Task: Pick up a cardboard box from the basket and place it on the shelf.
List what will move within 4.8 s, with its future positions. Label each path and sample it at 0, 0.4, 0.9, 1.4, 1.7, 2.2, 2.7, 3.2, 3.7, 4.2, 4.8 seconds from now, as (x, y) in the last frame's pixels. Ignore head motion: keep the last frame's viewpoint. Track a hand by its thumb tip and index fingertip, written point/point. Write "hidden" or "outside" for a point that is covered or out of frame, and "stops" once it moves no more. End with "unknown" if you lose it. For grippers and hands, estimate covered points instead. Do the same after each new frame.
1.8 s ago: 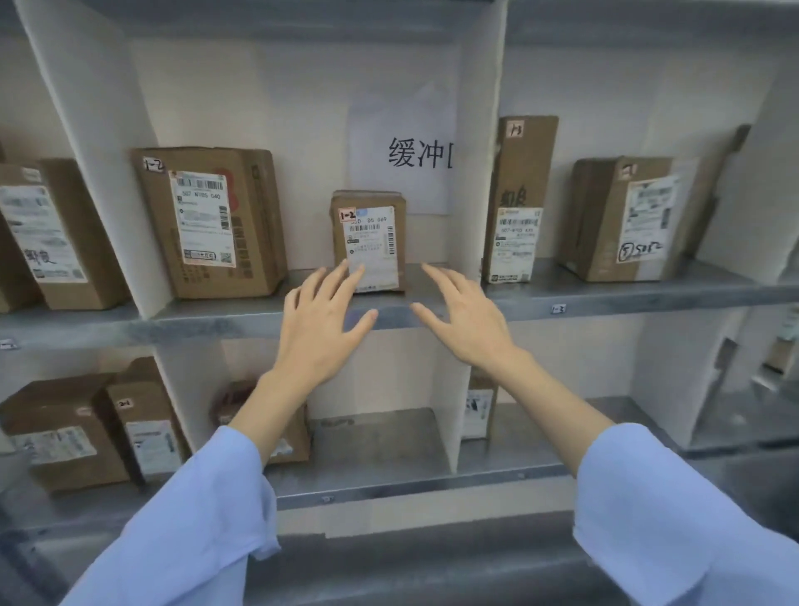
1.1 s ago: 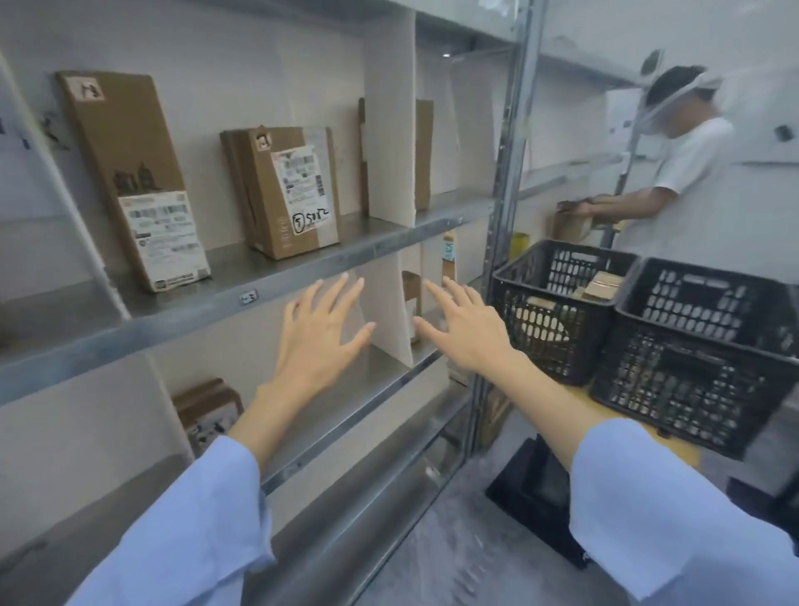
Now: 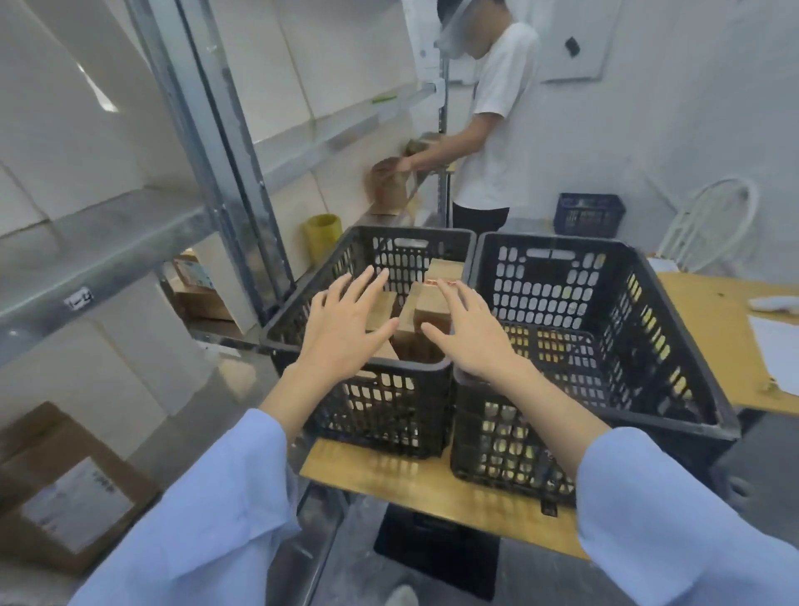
tall cardboard box with red-printed tape labeled 2-2: (438, 291) (438, 291) (438, 291) (438, 291) (433, 291) (430, 295) (411, 272) (378, 240) (319, 273) (184, 340) outside
left hand: (395, 312)/(383, 264) (388, 273)/(385, 242) (401, 298)/(396, 268) (410, 311)/(410, 278) (412, 311)/(409, 278) (410, 319)/(411, 282) (394, 301)/(392, 263) (380, 268)/(355, 232) (337, 296)/(294, 266) (220, 395)/(114, 362) unknown
right hand: (425, 319)/(441, 275) (396, 290)/(425, 256) (417, 314)/(444, 275) (416, 317)/(441, 283) (410, 315)/(444, 286) (406, 321)/(444, 284) (386, 297)/(419, 268) (376, 280)/(396, 233) (332, 295)/(338, 248) (199, 378)/(198, 297) outside

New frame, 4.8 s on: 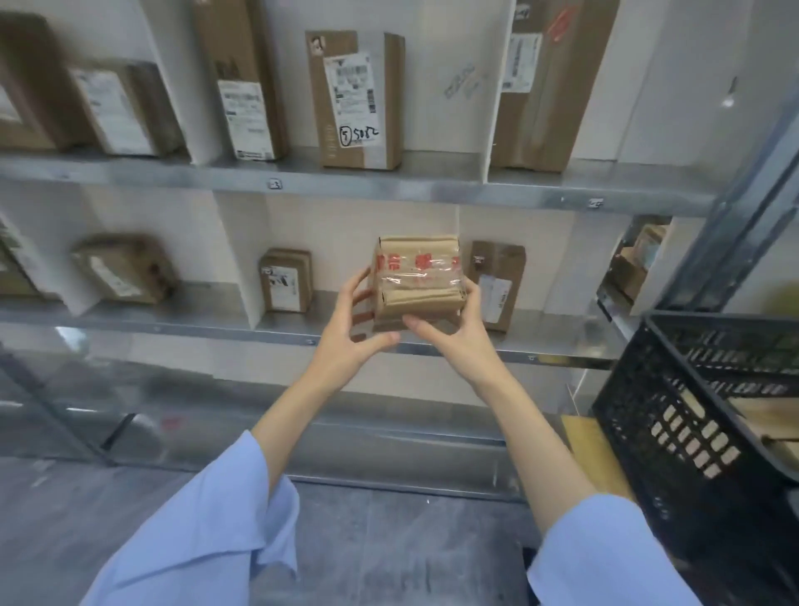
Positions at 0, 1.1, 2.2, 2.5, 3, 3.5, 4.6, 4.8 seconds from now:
tall cardboard box with red-printed tape labeled 2-2: (419, 282) (4, 343) (97, 329) (103, 298) (153, 258) (192, 259) stops
left hand: (401, 336)/(370, 273) outside (71, 373)/(39, 324) (84, 333)/(51, 299) (105, 285)/(98, 255) (110, 271)/(114, 254) (156, 283)/(165, 265) (171, 290)/(185, 272)
right hand: (406, 322)/(448, 276) (35, 469)/(95, 308) (109, 377)/(147, 310) (117, 336)/(145, 289) (157, 286)/(174, 250) (189, 282)/(212, 259) (196, 287)/(226, 276) (203, 297)/(229, 281)

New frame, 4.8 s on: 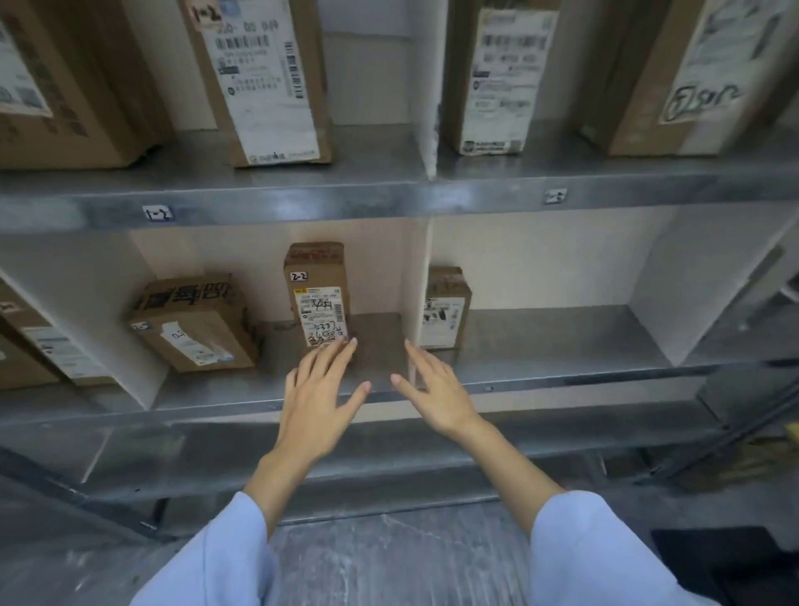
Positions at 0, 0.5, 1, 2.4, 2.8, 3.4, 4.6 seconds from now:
left hand: (368, 380)/(354, 339) (687, 433)/(643, 365) outside outside outside outside outside
right hand: (392, 373)/(405, 337) (702, 423)/(717, 370) outside outside outside outside outside

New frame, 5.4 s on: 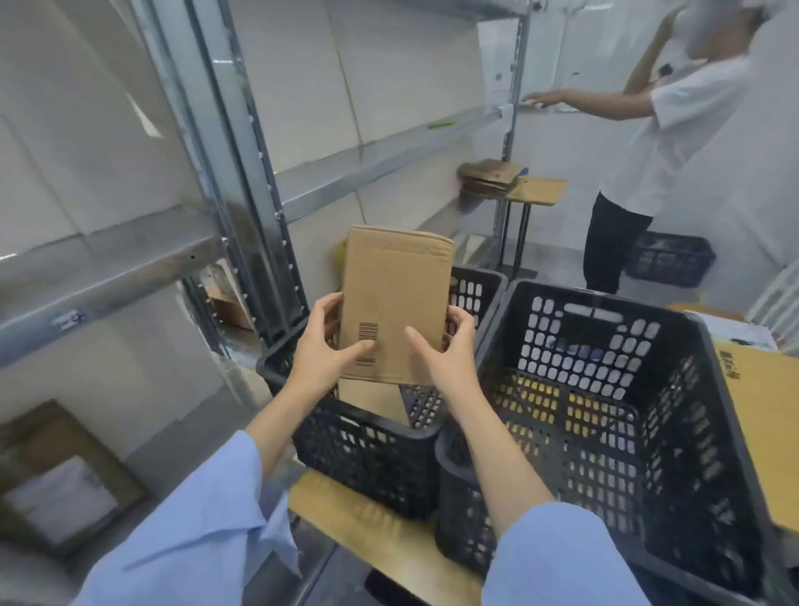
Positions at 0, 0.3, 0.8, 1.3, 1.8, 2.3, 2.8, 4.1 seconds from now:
wide cardboard box with printed barcode labeled 2-4: (395, 305) (368, 352) (223, 428) outside hidden hidden hidden hidden
left hand: (374, 341)/(344, 293) (343, 382)/(298, 320) (193, 494)/(67, 406) outside unknown
right hand: (408, 329)/(445, 307) (379, 368)/(427, 309) (255, 448)/(314, 354) outside/(72, 525) outside unknown

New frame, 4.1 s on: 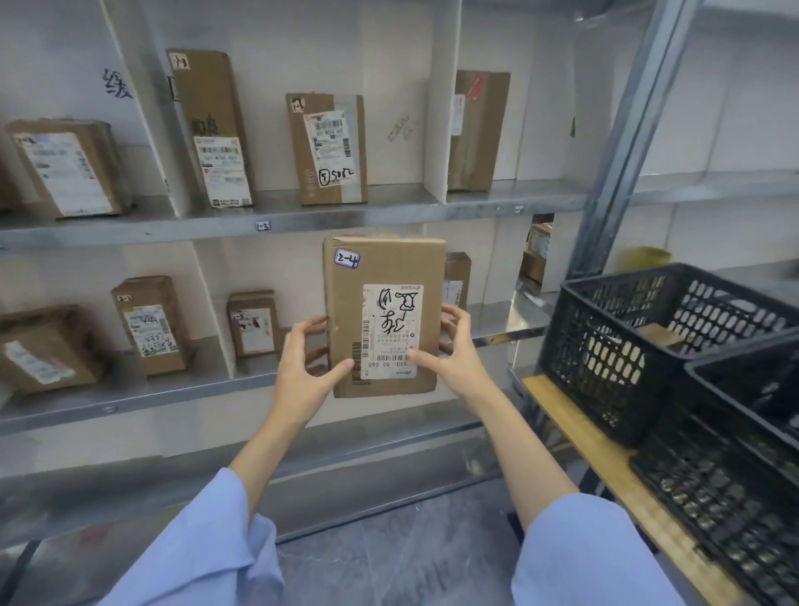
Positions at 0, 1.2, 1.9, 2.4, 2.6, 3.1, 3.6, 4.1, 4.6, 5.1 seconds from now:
wide cardboard box with printed barcode labeled 2-4: (385, 316) (517, 293) (505, 284) (496, 285) stops
left hand: (354, 361)/(329, 318) (496, 314)/(481, 284) (477, 305)/(470, 290) (484, 303)/(478, 286) (497, 298)/(491, 275) (557, 293)/(548, 274) (623, 281)/(620, 260) (648, 310)/(647, 293) (642, 339)/(635, 322) (641, 346)/(639, 330)
right hand: (405, 353)/(436, 308) (525, 313)/(548, 290) (508, 303)/(533, 286) (513, 306)/(529, 292) (522, 310)/(535, 303) (564, 292)/(575, 273) (639, 297)/(657, 284) (656, 320)/(691, 316) (639, 341)/(673, 341) (638, 339)/(670, 345)

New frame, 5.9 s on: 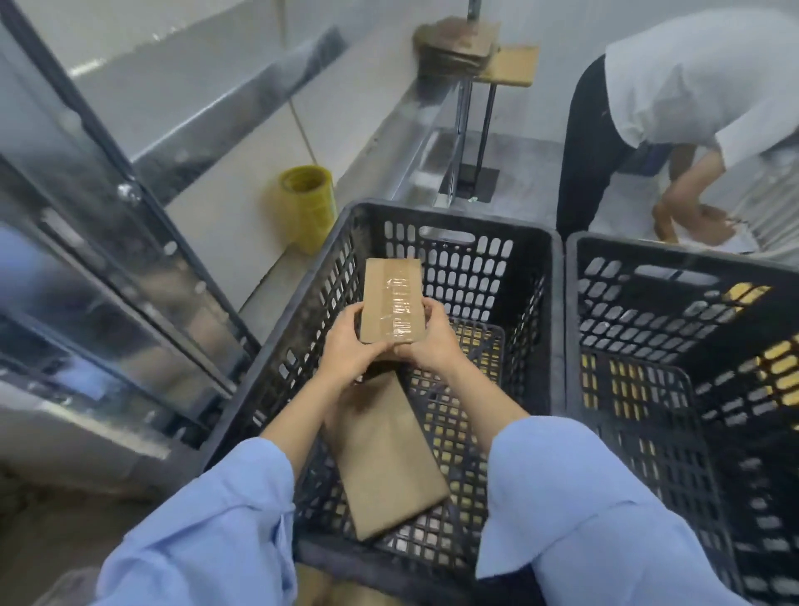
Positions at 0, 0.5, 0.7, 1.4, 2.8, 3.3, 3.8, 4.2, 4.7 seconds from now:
small clear-taped cardboard box labeled 1-4: (393, 301) (398, 307) (396, 353) outside hidden hidden hidden hidden hidden
left hand: (402, 339)/(370, 305) (409, 391)/(357, 313) (428, 474)/(348, 393) unknown
right hand: (378, 354)/(417, 303) (406, 410)/(439, 300) (407, 492)/(447, 346) unknown

